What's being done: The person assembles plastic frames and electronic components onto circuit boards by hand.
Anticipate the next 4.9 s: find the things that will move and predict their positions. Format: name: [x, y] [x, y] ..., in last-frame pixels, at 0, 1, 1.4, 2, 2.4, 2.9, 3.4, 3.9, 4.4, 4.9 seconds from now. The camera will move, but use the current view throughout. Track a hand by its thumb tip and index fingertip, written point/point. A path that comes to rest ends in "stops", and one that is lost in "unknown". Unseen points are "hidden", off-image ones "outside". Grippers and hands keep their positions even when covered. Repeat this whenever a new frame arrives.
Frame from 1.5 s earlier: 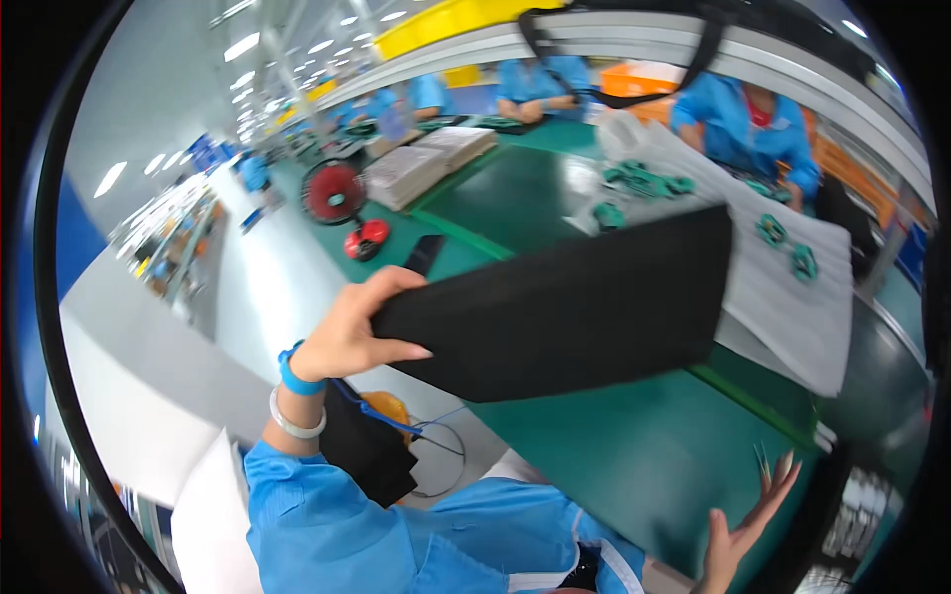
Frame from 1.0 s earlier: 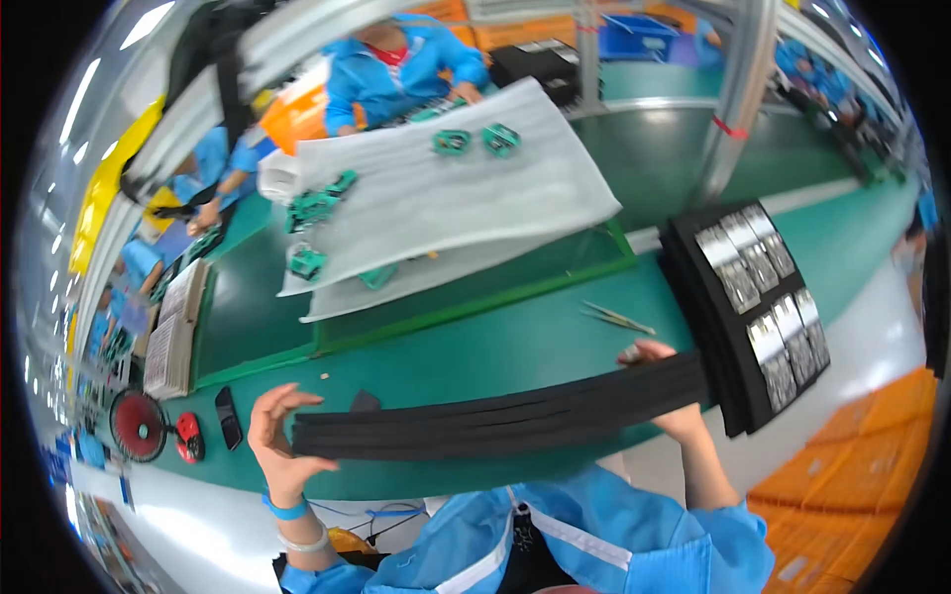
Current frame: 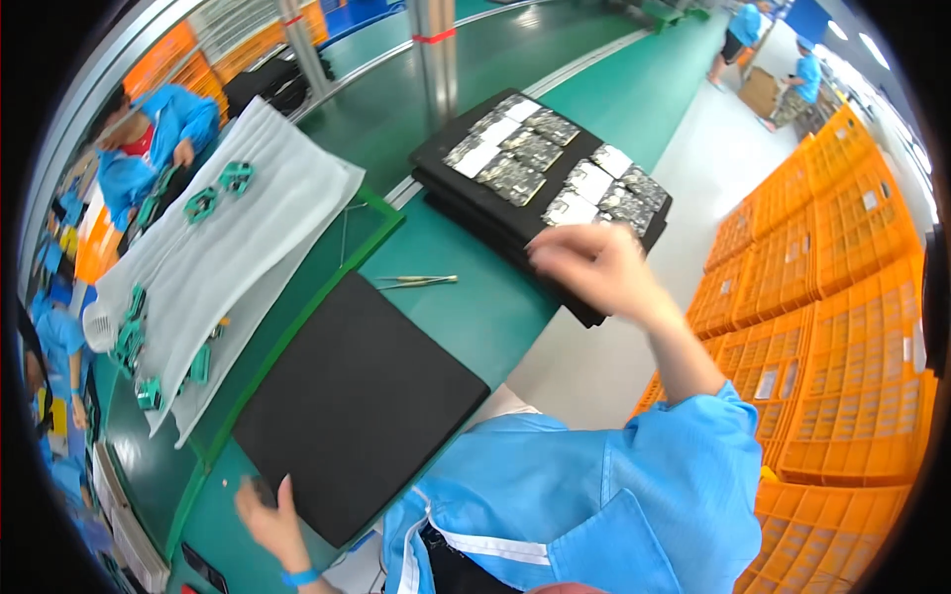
circuit board with white label: [569, 218] [590, 245] [566, 256] [315, 468] [305, 470] stops
circuit board with white label: [606, 199] [606, 199] [591, 216] [351, 419] [355, 427] [340, 435] stops
circuit board with white label: [630, 178] [632, 171] [627, 186] [341, 365] [356, 376] [381, 388] stops
metal tweezers: [419, 281] [419, 281] [419, 281] [419, 281] [419, 281] [417, 256] [380, 362] [378, 363] [379, 362] [338, 416]
left hand: [274, 483]/[243, 475] [594, 260]/[577, 287] [586, 263]/[587, 276] [328, 487]/[327, 485] [411, 454]/[352, 411] [432, 423]/[387, 374] [435, 435]/[390, 387] [436, 427]/[390, 383] [435, 429]/[389, 382] [406, 467]/[351, 432]
right hand: [549, 259]/[545, 232] [641, 199]/[637, 168] [633, 208]/[629, 182] [368, 397]/[355, 350] [385, 363]/[379, 341] [431, 269]/[427, 257] [415, 382]/[384, 359] [415, 384]/[384, 363] [417, 384]/[383, 366] [373, 431]/[341, 411]

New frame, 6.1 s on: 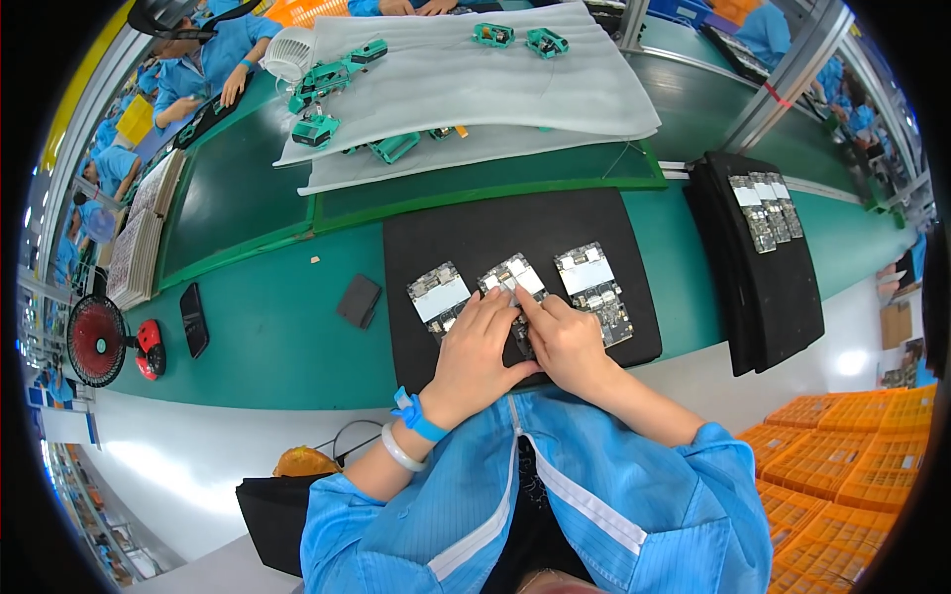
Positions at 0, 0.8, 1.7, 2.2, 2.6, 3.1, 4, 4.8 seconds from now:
circuit board with white label: [444, 304] [444, 304] [444, 304] [458, 322] [471, 310] [473, 314] [468, 323] [468, 323]
metal tweezers: [519, 288] [452, 297] [451, 298] [598, 199] [664, 225] stops
green plastic frame with wire: [545, 43] [545, 43] [545, 43] [545, 43] [545, 43] [541, 48] [464, 200] [442, 245]
left hand: [536, 367]/[517, 310] [487, 374]/[456, 326] [478, 368]/[455, 328] [463, 377]/[441, 324] [477, 379]/[461, 324] [487, 382]/[470, 326] [401, 327]/[361, 293] [360, 317]/[364, 294]
right hand: [536, 322]/[519, 288] [472, 327]/[454, 295] [468, 337]/[451, 297] [610, 227]/[612, 216] [612, 116]/[617, 105] [528, 55]/[573, 63] [476, 229]/[469, 199] [458, 266]/[454, 240]

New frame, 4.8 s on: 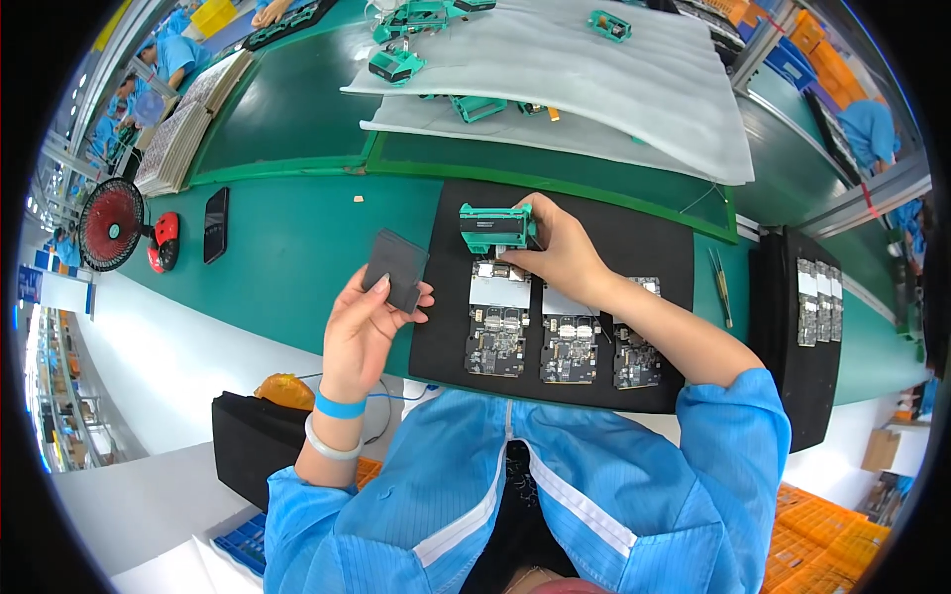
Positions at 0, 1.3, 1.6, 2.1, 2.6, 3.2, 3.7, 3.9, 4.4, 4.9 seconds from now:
green plastic frame with wire: [609, 25] [609, 25] [609, 25] [609, 25] [609, 25] [612, 8] [610, 201] [574, 248] stops
small dark gray card: [395, 270] [511, 295] [512, 291] [513, 296] [514, 302] [505, 297] [574, 399] [566, 391] stops
left hand: [390, 281]/[400, 256] [494, 311]/[501, 295] [495, 310]/[499, 297] [490, 317]/[499, 302] [496, 323]/[501, 305] [492, 317]/[498, 300] [564, 404]/[557, 394] [559, 404]/[547, 393] stops
right hand: [507, 253]/[512, 225] [501, 257]/[509, 227] [500, 255]/[509, 225] [504, 254]/[508, 208] [625, 19]/[641, 35] [604, 18]/[604, 19] [598, 231]/[601, 204] [576, 268]/[587, 243] stops

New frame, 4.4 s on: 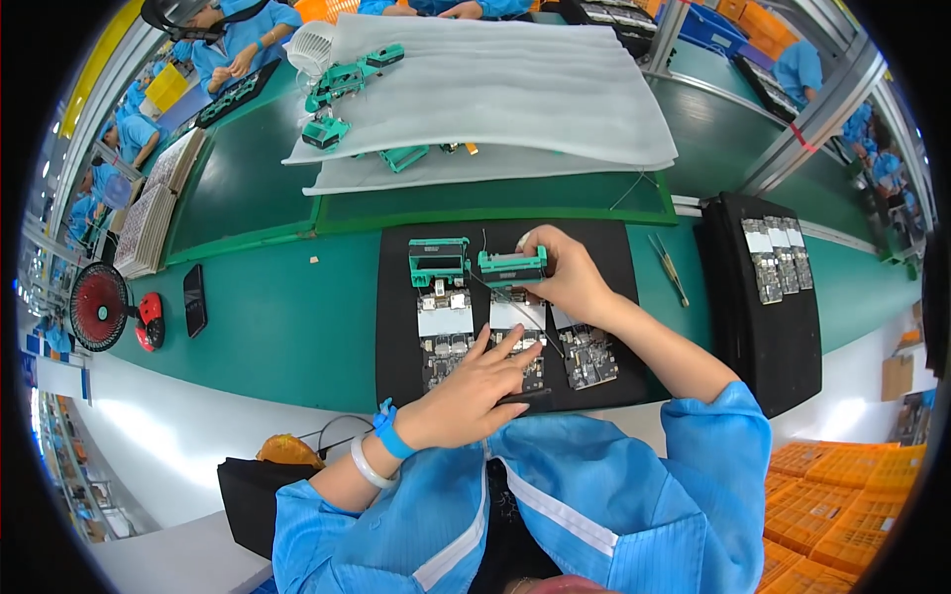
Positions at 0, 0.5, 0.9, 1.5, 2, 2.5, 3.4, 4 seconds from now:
small dark gray card: [528, 394] [528, 393] [528, 393] [552, 351] [533, 325] stops
left hand: [521, 408]/[506, 400] [521, 410]/[505, 402] [521, 410]/[504, 403] [529, 370]/[535, 353] [516, 340]/[525, 324] [515, 330]/[518, 322] [512, 337]/[517, 327] [520, 343]/[524, 326]
right hand: [520, 279]/[529, 257] [519, 282]/[529, 260] [520, 280]/[530, 258] [517, 282]/[524, 257] [516, 287]/[524, 262] [515, 288]/[523, 265] [516, 289]/[522, 264] [406, 75]/[405, 50]

